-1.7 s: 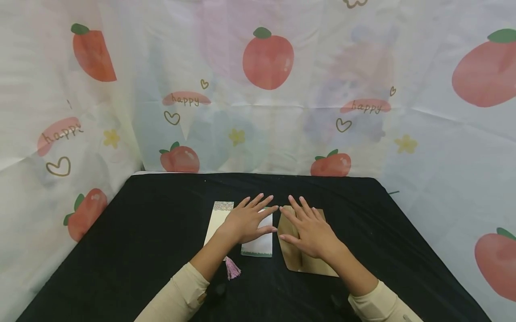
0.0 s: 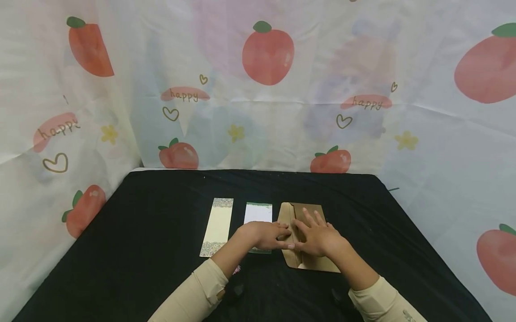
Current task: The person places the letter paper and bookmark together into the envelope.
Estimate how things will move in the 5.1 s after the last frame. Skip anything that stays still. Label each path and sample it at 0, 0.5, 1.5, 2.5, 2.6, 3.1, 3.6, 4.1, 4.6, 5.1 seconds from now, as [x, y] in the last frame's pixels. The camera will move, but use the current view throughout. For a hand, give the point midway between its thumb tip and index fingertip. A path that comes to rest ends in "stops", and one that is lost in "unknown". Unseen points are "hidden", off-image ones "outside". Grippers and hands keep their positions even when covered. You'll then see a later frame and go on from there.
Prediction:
brown kraft envelope: [306, 237] [306, 236] [304, 234] [302, 230] stops
left hand: [302, 240] [294, 242] [292, 242] [289, 239] [289, 238] [288, 232] [278, 223] [269, 219] [259, 210] [256, 209]

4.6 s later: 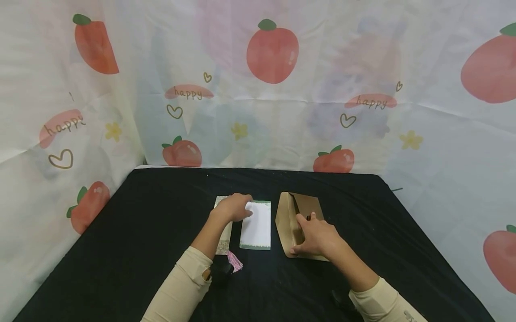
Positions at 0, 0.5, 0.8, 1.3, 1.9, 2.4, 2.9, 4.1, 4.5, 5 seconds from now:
white letter paper with green border: [256, 225] [256, 225] [256, 225] [256, 225] [257, 225] [257, 225] [260, 223] [269, 214] [274, 215] [278, 218]
left hand: [261, 208] [259, 207] [259, 208] [262, 211] [264, 214] [265, 219] [267, 215] [276, 205] [279, 205] [283, 208]

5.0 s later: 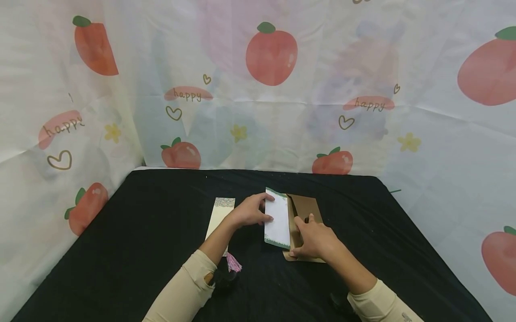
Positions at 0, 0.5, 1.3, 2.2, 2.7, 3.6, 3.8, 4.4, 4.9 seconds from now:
white letter paper with green border: [277, 219] [280, 220] [284, 222] stops
left hand: [282, 209] [284, 211] [287, 212] [288, 214] stops

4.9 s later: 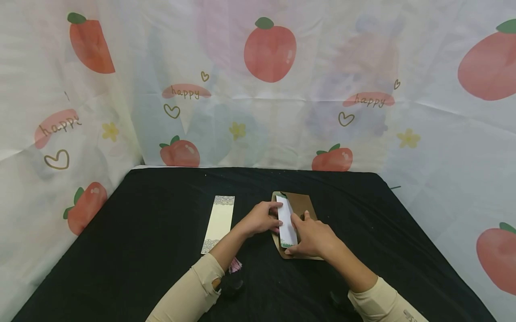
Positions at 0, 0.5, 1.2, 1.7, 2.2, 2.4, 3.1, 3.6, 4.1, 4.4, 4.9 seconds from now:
left hand: [291, 214] [291, 215] [294, 217] [294, 217] [294, 217] [293, 216] [287, 212] [280, 207] [271, 204] [266, 204] [254, 205]

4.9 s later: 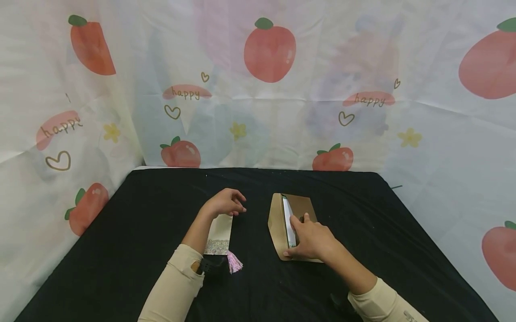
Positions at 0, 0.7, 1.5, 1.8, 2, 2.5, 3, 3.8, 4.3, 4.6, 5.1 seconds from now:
cream bookmark with pink tassel: [220, 225] [220, 225] [220, 225] [220, 225] [221, 225] [223, 222] [227, 221] [239, 207] [252, 208] [258, 209] [266, 215]
left hand: [254, 205] [240, 208] [232, 208] [234, 213] [234, 216] [238, 213] [238, 220] [251, 203] [261, 198] [267, 200] [274, 205]

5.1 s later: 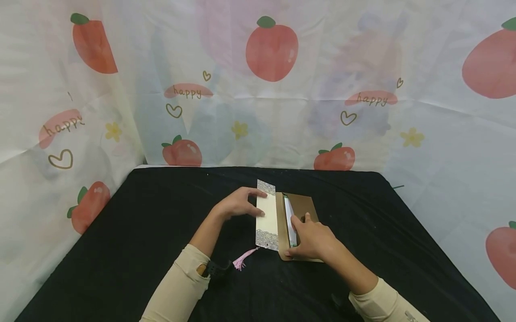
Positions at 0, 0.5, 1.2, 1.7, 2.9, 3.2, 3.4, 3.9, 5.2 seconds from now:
cream bookmark with pink tassel: [267, 215] [270, 221] [273, 223] [273, 223] [274, 224] [274, 224] [275, 223] stops
left hand: [275, 205] [279, 210] [281, 212] stops

